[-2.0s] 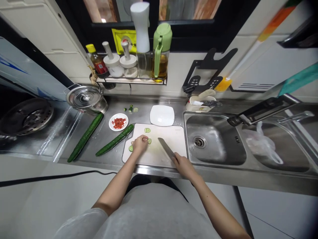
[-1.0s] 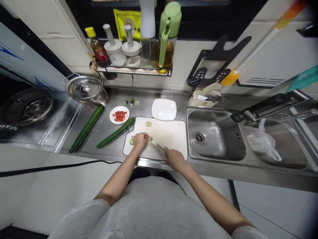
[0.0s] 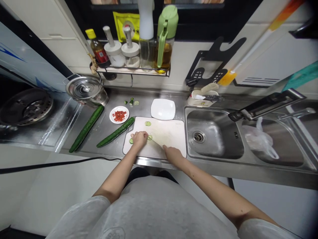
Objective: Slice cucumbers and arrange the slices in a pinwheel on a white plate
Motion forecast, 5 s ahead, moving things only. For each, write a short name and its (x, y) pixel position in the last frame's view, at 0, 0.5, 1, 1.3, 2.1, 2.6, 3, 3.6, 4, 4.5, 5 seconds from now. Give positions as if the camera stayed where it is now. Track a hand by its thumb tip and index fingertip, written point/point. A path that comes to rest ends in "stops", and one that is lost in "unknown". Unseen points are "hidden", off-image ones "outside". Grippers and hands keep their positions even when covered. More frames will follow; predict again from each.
kitchen knife with black handle: (161, 147) (163, 149) (166, 151) (165, 150) (165, 150) (166, 149) (171, 149) (170, 148) (170, 148) stops
thin cucumber slice: (150, 137) (150, 137) (151, 137) (151, 138) (133, 140) stops
thin cucumber slice: (149, 123) (149, 123) (149, 123) (149, 123) (149, 123) (149, 123) (149, 123) (151, 124) (151, 133) (145, 132) (145, 132)
thin cucumber slice: (147, 123) (147, 123) (147, 123) (147, 123) (147, 123) (147, 123) (148, 123) (150, 123) (150, 132) (144, 132) (144, 132)
left hand: (145, 136)/(148, 136) (146, 137)/(148, 136) (149, 137)/(148, 135) (150, 137)/(150, 136) (131, 139)/(131, 138) (144, 127)/(143, 125) (148, 124)/(149, 122) (149, 124)/(151, 123) (147, 132)/(149, 130) (142, 132)/(144, 129) (144, 133)/(145, 131)
right hand: (168, 152)/(165, 150) (172, 155)/(168, 154) (172, 158)/(172, 158) (172, 157)/(171, 158) (171, 157)/(171, 158) (171, 156)/(171, 157) (176, 157)/(175, 158) (176, 156)/(175, 157) (175, 156)/(174, 157) stops

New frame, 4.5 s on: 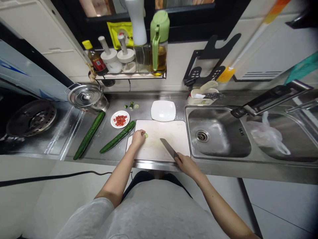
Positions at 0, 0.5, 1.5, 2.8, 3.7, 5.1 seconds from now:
thin cucumber slice: (147, 135) (146, 135) (150, 140) (151, 141) (156, 146) (156, 146)
left hand: (143, 135)/(145, 132) (146, 136)/(147, 134) (148, 145)/(148, 135) (152, 142)/(150, 142) (151, 144)/(152, 145) (152, 145)/(154, 145)

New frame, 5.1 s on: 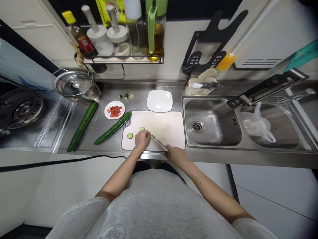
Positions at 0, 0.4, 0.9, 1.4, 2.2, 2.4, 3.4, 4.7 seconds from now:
kitchen knife with black handle: (162, 145) (163, 145) (165, 147) (169, 149) (168, 148) (168, 148) (169, 143) (160, 140)
thin cucumber slice: (153, 137) (152, 137) (153, 137) (153, 136) (130, 135) (130, 135) hidden (130, 136)
thin cucumber slice: (142, 129) (142, 129) (142, 129) (142, 129) (142, 129) (142, 129) (143, 130) (149, 133)
left hand: (149, 135)/(150, 135) (149, 136)/(150, 135) (149, 135)/(151, 136) (151, 136)/(152, 136) (129, 135)/(128, 134) (128, 135)/(127, 134) (143, 129)/(144, 128) (145, 131)/(148, 130)
right hand: (170, 151)/(168, 150) (170, 152)/(168, 151) (175, 154)/(171, 152) (176, 155)/(174, 154) (176, 154)/(175, 154) (176, 154)/(174, 155) (176, 150)/(176, 150) (167, 146)/(166, 146)

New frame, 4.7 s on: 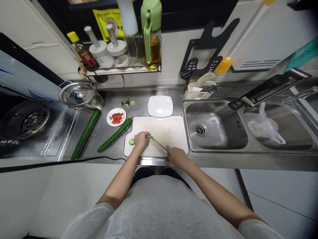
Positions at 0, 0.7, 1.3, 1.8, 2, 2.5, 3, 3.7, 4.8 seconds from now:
kitchen knife with black handle: (162, 146) (162, 147) (162, 148) (168, 153) (170, 153) (167, 152) (169, 143) (183, 132) (180, 131)
thin cucumber slice: (151, 139) (151, 139) (152, 138) (152, 139) (153, 139) (139, 139) (132, 142) (137, 142) hidden
left hand: (147, 137)/(150, 136) (147, 137)/(151, 136) (147, 136)/(151, 136) (150, 137)/(151, 137) (150, 137)/(152, 137) (136, 139)/(137, 138) (129, 142)/(130, 141) (140, 139)/(140, 138) (150, 110)/(148, 108)
right hand: (169, 152)/(168, 151) (170, 152)/(168, 151) (173, 154)/(169, 152) (179, 159)/(176, 157) (181, 160)/(177, 158) (176, 157)/(174, 157) (174, 145)/(174, 147) (185, 133)/(187, 130) (180, 113)/(182, 114)

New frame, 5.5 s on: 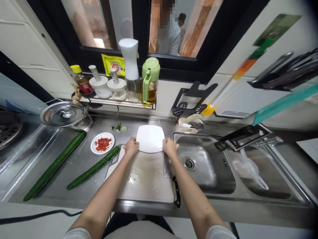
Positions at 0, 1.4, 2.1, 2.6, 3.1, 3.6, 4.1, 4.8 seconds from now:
white square plate: (150, 139) (144, 173) stops
thin cucumber slice: hidden (111, 177) (114, 176) (127, 182) (136, 178) (136, 175) (138, 170) (143, 159)
left hand: (137, 143)/(137, 141) (124, 178)/(124, 175) (113, 177)/(112, 176) (127, 181)/(126, 174) (134, 173)/(132, 173) (137, 174)/(134, 167) (141, 171)/(135, 164) unknown
right hand: (165, 139)/(165, 142) (170, 170)/(171, 172) (186, 177)/(188, 173) (134, 178)/(132, 175) (140, 174)/(138, 177) (140, 177)/(138, 178) (143, 173)/(142, 175) (146, 160)/(145, 161)

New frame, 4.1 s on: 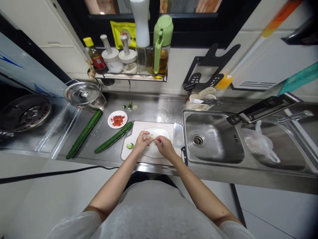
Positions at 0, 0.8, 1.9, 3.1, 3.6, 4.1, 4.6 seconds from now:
thin cucumber slice: (130, 146) (130, 146) (130, 146) (130, 146) (127, 145) (140, 147) (146, 145)
thin cucumber slice: (152, 137) (155, 132) stops
right hand: (156, 140)/(155, 143) (158, 133)/(157, 135) (159, 134)/(159, 135) (170, 142)/(169, 143) (163, 145)/(163, 146) (143, 145)/(143, 145) (149, 144)/(149, 146)

